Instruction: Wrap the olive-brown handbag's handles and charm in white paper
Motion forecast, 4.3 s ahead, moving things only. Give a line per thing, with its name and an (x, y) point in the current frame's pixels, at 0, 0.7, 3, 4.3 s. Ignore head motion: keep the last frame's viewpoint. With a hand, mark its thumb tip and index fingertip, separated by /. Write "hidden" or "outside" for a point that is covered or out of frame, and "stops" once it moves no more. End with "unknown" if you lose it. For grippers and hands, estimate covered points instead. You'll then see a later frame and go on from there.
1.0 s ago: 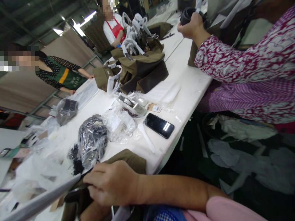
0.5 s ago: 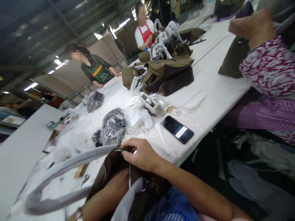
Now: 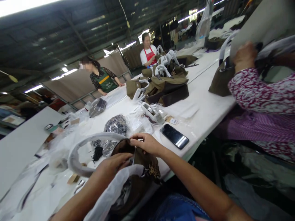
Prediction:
olive-brown handbag with charm: (129, 178) (123, 186) (113, 187) (104, 218)
left hand: (130, 160)/(135, 158) (136, 156)/(138, 151) (69, 207)/(77, 202) unknown
right hand: (131, 141)/(129, 140) (139, 152)/(138, 142) (149, 142)/(152, 135) (121, 179)/(122, 185)

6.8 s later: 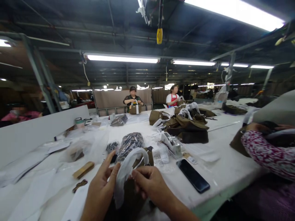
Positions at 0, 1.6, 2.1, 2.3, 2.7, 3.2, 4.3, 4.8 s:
olive-brown handbag with charm: (131, 190) (144, 186) (137, 193) (134, 196) (128, 201) (135, 192) hidden hidden
white serrated handle tie: (129, 169) (140, 148) (134, 150) (131, 150) (127, 152) (140, 166) hidden hidden
left hand: (121, 161)/(116, 152) (130, 158)/(132, 150) unknown
right hand: (132, 169)/(130, 182) (134, 149)/(134, 156) unknown

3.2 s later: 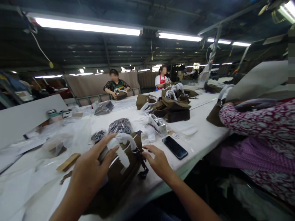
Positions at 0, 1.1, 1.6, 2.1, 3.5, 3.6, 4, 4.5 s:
olive-brown handbag with charm: (118, 175) hidden hidden (112, 165) (98, 181) stops
white serrated handle tie: (120, 152) hidden hidden hidden (89, 183) stops
thin plastic tag fastener: hidden (190, 142) (194, 139) (175, 165) (150, 161) (151, 159) (150, 160) (146, 163)
right hand: (144, 151)/(142, 147) (190, 142)/(190, 141) (192, 138)/(191, 139) (174, 161)/(175, 167) (148, 159)/(143, 156) (148, 158)/(143, 156) (148, 159)/(142, 157) (144, 161)/(139, 160)

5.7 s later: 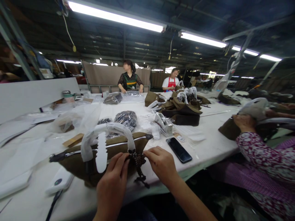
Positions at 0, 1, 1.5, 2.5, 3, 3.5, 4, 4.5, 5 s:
olive-brown handbag with charm: (99, 161) (100, 159) (98, 160) (101, 161) (101, 161) (101, 161) (102, 159) (98, 157) (113, 157)
thin plastic tag fastener: (142, 155) (142, 154) (151, 156) (142, 155) (139, 155) (139, 156) (140, 156) (139, 156) (140, 160)
left hand: (127, 161)/(128, 154) (125, 158)/(125, 152) (125, 154)/(124, 153) (139, 158)/(142, 156) (138, 159)/(138, 151) (138, 160)/(139, 153) (138, 161)/(136, 157) (139, 159)/(139, 156) (138, 164)/(140, 161)
right hand: (147, 154)/(142, 154) (146, 154)/(144, 154) (157, 150)/(155, 150) (145, 156)/(141, 153) (144, 158)/(139, 156) (143, 159)/(137, 157) (143, 160)/(138, 157) (142, 161)/(138, 162) (142, 165)/(138, 163)

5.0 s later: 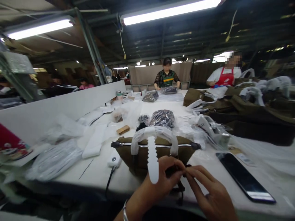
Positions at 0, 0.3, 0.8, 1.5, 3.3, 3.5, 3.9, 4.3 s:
olive-brown handbag with charm: (154, 155) (154, 155) (152, 153) (150, 152) (137, 154) (144, 153) (157, 152) (157, 152)
thin plastic tag fastener: (185, 170) (184, 170) (185, 167) (186, 163) hidden hidden hidden hidden
left hand: (184, 173)/(186, 171) (181, 174)/(186, 173) (180, 170)/(183, 172) (179, 167)/(178, 163) unknown
right hand: (188, 177)/(182, 171) (186, 177)/(180, 171) (190, 172)/(183, 172) (194, 170)/(188, 164) (139, 164)/(133, 157) (147, 167)/(140, 162) (155, 187)/(148, 184) (151, 191)/(152, 151)

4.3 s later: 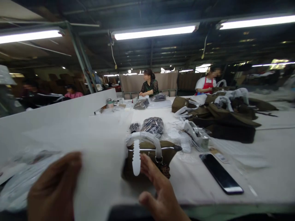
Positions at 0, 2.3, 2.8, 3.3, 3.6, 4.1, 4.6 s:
olive-brown handbag with charm: (150, 161) (147, 167) (144, 165) (142, 162) (140, 160) stops
white wrapping paper sheet: hidden (187, 197) (174, 196) (170, 187) (166, 185) (164, 190) (170, 195)
right hand: (139, 197)/(140, 160) (193, 188)/(193, 193) (173, 168)/(168, 173) (169, 167)/(164, 173) (166, 168)/(161, 161) (165, 167)/(160, 160) (180, 167)/(170, 169)

